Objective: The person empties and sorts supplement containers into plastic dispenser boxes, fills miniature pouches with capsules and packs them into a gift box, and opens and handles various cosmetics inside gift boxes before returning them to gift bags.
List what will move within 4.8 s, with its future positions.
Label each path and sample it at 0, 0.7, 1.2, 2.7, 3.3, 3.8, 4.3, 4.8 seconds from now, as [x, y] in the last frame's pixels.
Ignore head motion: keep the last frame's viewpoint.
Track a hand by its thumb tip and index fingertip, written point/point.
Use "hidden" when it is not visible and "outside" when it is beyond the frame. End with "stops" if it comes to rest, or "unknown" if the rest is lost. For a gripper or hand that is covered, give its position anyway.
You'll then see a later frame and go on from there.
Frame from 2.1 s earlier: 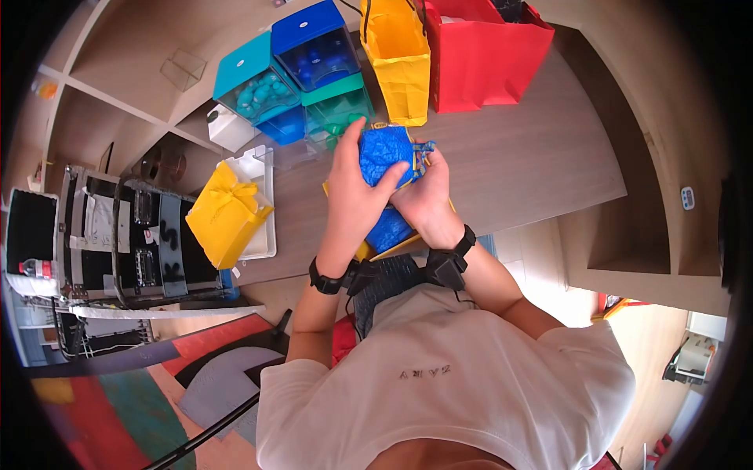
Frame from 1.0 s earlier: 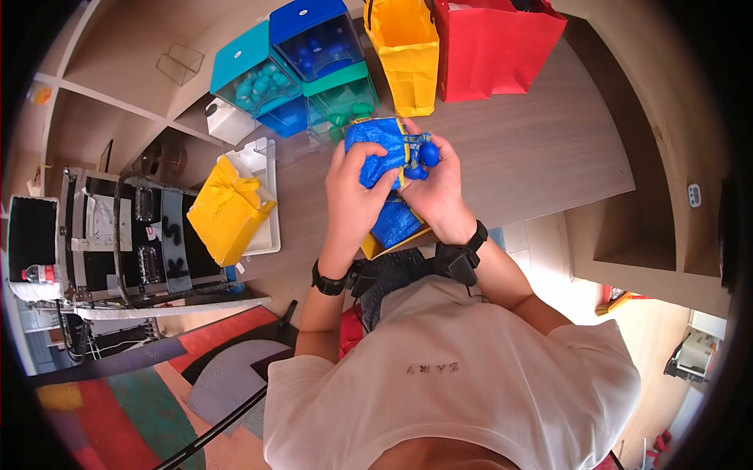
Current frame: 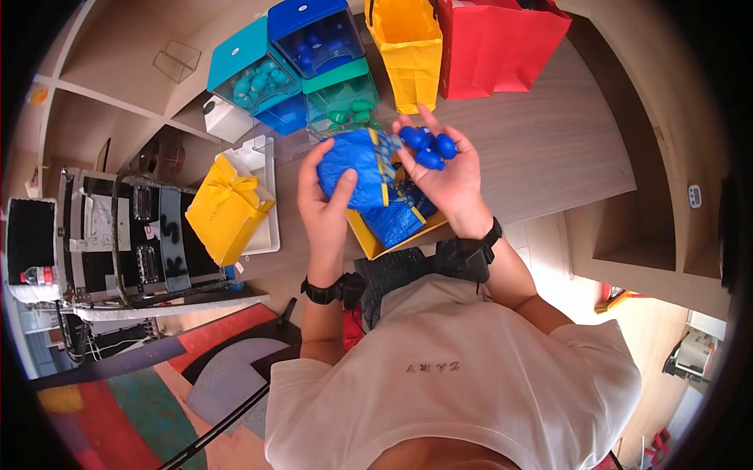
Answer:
miniature blue woven pouch: [355, 169] [396, 184] stops
handful of blue capsules: [428, 146] [438, 142] [438, 114] hidden hidden hidden hidden hidden
clear drawer of dark blue dispenser: [321, 48] [320, 46] [323, 64] [311, 67] [318, 60] stops
clear drawer of green dispenser: [345, 110] [345, 110] [345, 110] [345, 110] [333, 128] [337, 118] [339, 106] [339, 106]
left hand: [355, 169]/[336, 143] [310, 66]/[320, 61] [314, 81]/[326, 77] [300, 86]/[321, 75] [311, 101]/[304, 84] [344, 112]/[306, 97] [336, 96]/[308, 79] [335, 89]/[318, 75]
right hand: [446, 127]/[416, 109] [459, 122]/[428, 104] [455, 87]/[421, 75] [291, 65]/[286, 12] [323, 37]/[301, 19] [328, 57]/[298, 24] [325, 60]/[301, 27] [328, 60]/[303, 28]

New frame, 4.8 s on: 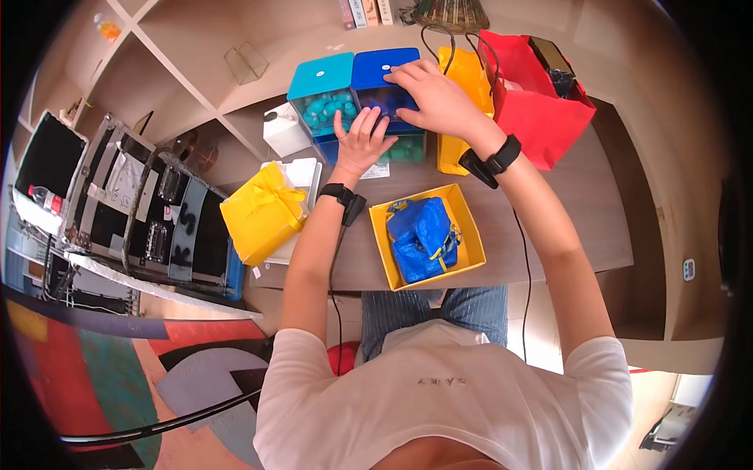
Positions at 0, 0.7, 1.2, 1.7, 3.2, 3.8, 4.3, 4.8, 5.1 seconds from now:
miniature blue woven pouch: [433, 226] [433, 226] [433, 226] [433, 226] [433, 226] [460, 220] [461, 210] [476, 211] [462, 211]
yellow gift box tray: [427, 236] [427, 236] [427, 236] [427, 236] [426, 239] [449, 220] [448, 210] [466, 214] [462, 216]
yellow gift box sleeve with ribbon: [264, 213] [264, 213] [264, 213] [264, 213] [264, 213] [253, 212] [333, 219] [375, 217] [394, 223]
left hand: [393, 135]/[386, 119] [377, 152]/[373, 150] [377, 160]/[368, 161] [396, 166]/[391, 147] [281, 216]/[257, 204] [225, 241]/[233, 237] [281, 241]/[291, 236] [327, 232]/[336, 232] [350, 239]/[356, 242]
right hand: [403, 109]/[391, 76] [403, 105]/[388, 73] [405, 109]/[390, 77] [430, 236]/[425, 210] [446, 283]/[445, 271] [463, 268]/[461, 256] [464, 265]/[461, 251] [481, 264]/[477, 252] [465, 267]/[462, 256]

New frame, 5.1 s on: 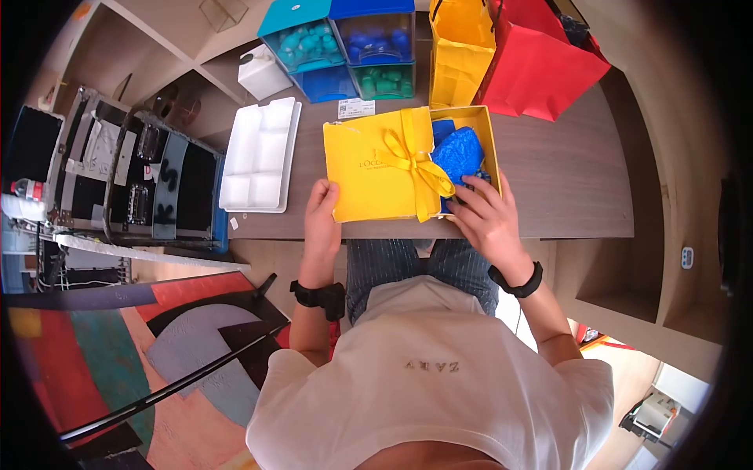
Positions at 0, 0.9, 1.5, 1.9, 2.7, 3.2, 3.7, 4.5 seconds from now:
yellow gift box sleeve with ribbon: [381, 166] [383, 168] [406, 164] [440, 130] outside outside outside outside
left hand: [331, 183]/[338, 186] [326, 179]/[327, 162] [378, 181]/[357, 146] [386, 164]/[356, 113] [471, 62]/[453, 44] [470, 59]/[447, 43] [471, 64]/[445, 49] [471, 68]/[447, 45]
right hand: [460, 218]/[457, 205] [469, 175]/[474, 141] [445, 168]/[454, 145] [499, 162]/[516, 97] outside unknown

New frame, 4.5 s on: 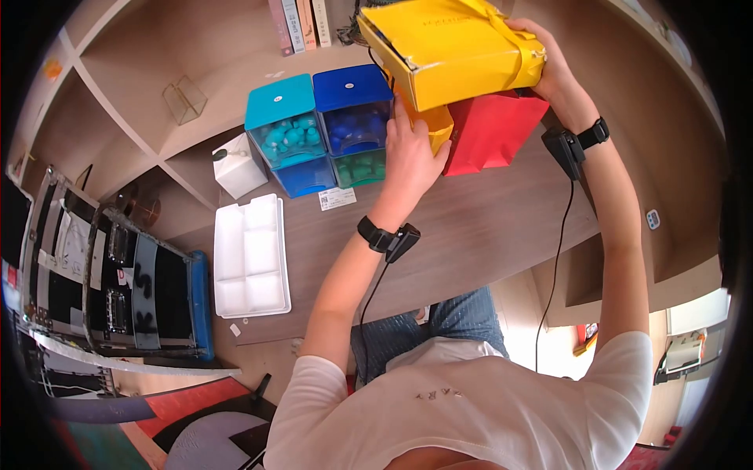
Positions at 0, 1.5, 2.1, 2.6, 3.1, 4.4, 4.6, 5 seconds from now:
yellow gift box sleeve with ribbon: [451, 51] [444, 65] [450, 65] [442, 69] [427, 74] [420, 88] stops
left hand: [443, 143]/[420, 127] [430, 142]/[409, 114] [422, 131]/[403, 108] [438, 140]/[426, 109] [436, 143]/[421, 117] [449, 165]/[437, 143] [444, 168]/[431, 142] [454, 170]/[440, 151]
right hand: [513, 21]/[497, 23] [453, 21]/[455, 21] [460, 21]/[457, 12] [432, 28]/[438, 26] [419, 67]/[426, 59] [461, 80]/[465, 68] [472, 110]/[479, 97] [485, 133]/[491, 129]

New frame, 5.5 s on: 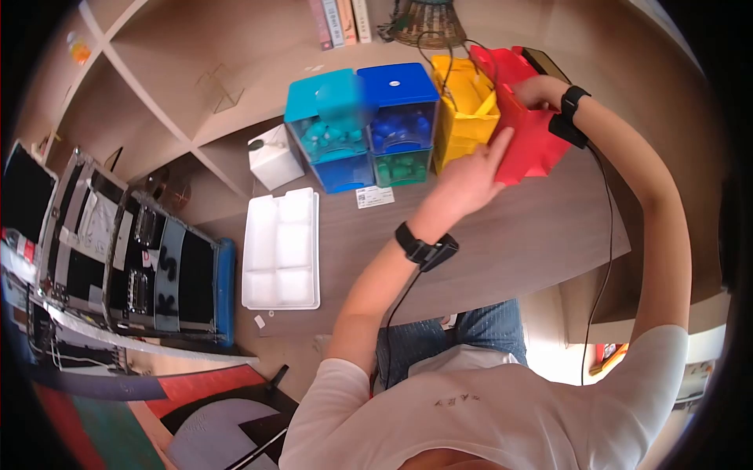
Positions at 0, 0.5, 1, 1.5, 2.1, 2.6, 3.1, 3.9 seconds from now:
floral oval tin lid: hidden hidden [528, 48] [513, 219] [436, 251] [444, 253] stops
pink oval tin base with cosmetics: [536, 104] [547, 98] [557, 92] [487, 264] hidden hidden hidden hidden
left hand: [500, 184]/[499, 139] [503, 181]/[516, 137] [501, 184]/[510, 138] [466, 165]/[467, 157] [410, 188]/[427, 189] [403, 191]/[410, 194] [414, 212]/[424, 199] [426, 216]/[424, 200]
right hand: [512, 106]/[517, 104] [500, 94]/[500, 85] [562, 21]/[552, 18] [558, 217]/[547, 204] [472, 254]/[477, 244] [458, 182]/[454, 195] [453, 220]/[435, 198] [448, 220]/[434, 202]

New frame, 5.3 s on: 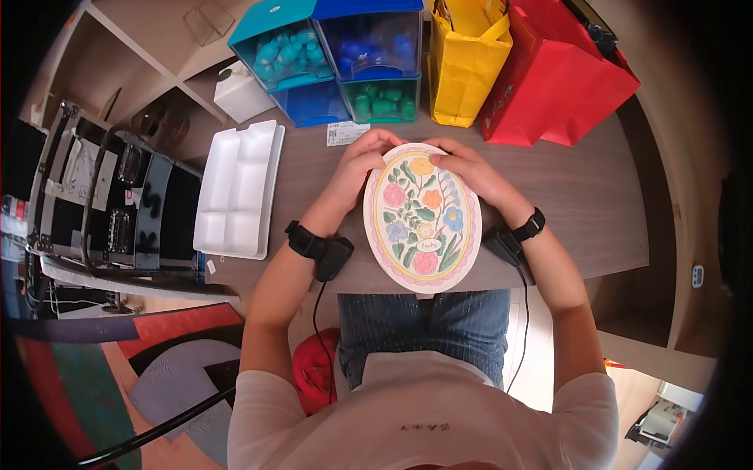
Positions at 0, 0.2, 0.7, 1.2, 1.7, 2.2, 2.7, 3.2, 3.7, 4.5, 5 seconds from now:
floral oval tin lid: [422, 217] [422, 218] [422, 217] [438, 201] [438, 201] [439, 201] [444, 200] [453, 189] [498, 175] [490, 165] [514, 112]
pink oval tin base with cosmetics: hidden hidden hidden hidden hidden hidden hidden [425, 255] [428, 207] [419, 218] [424, 214]
left hand: [383, 166]/[400, 146] [382, 166]/[399, 146] [365, 245]/[404, 149] [384, 231]/[406, 134] [390, 239]/[409, 133] [393, 239]/[410, 131] [391, 236]/[412, 127] [400, 225]/[400, 116] [411, 182]/[410, 131] [379, 180]/[397, 152] [384, 171]/[397, 151]
right hand: [432, 156]/[418, 149] [432, 156]/[418, 149] [433, 156]/[418, 150] [457, 134]/[445, 134] [461, 136]/[443, 132] [463, 136]/[445, 132] [466, 133]/[449, 130] [470, 130]/[452, 131] [533, 107]/[506, 92] [542, 110]/[514, 87] [582, 104]/[575, 73]

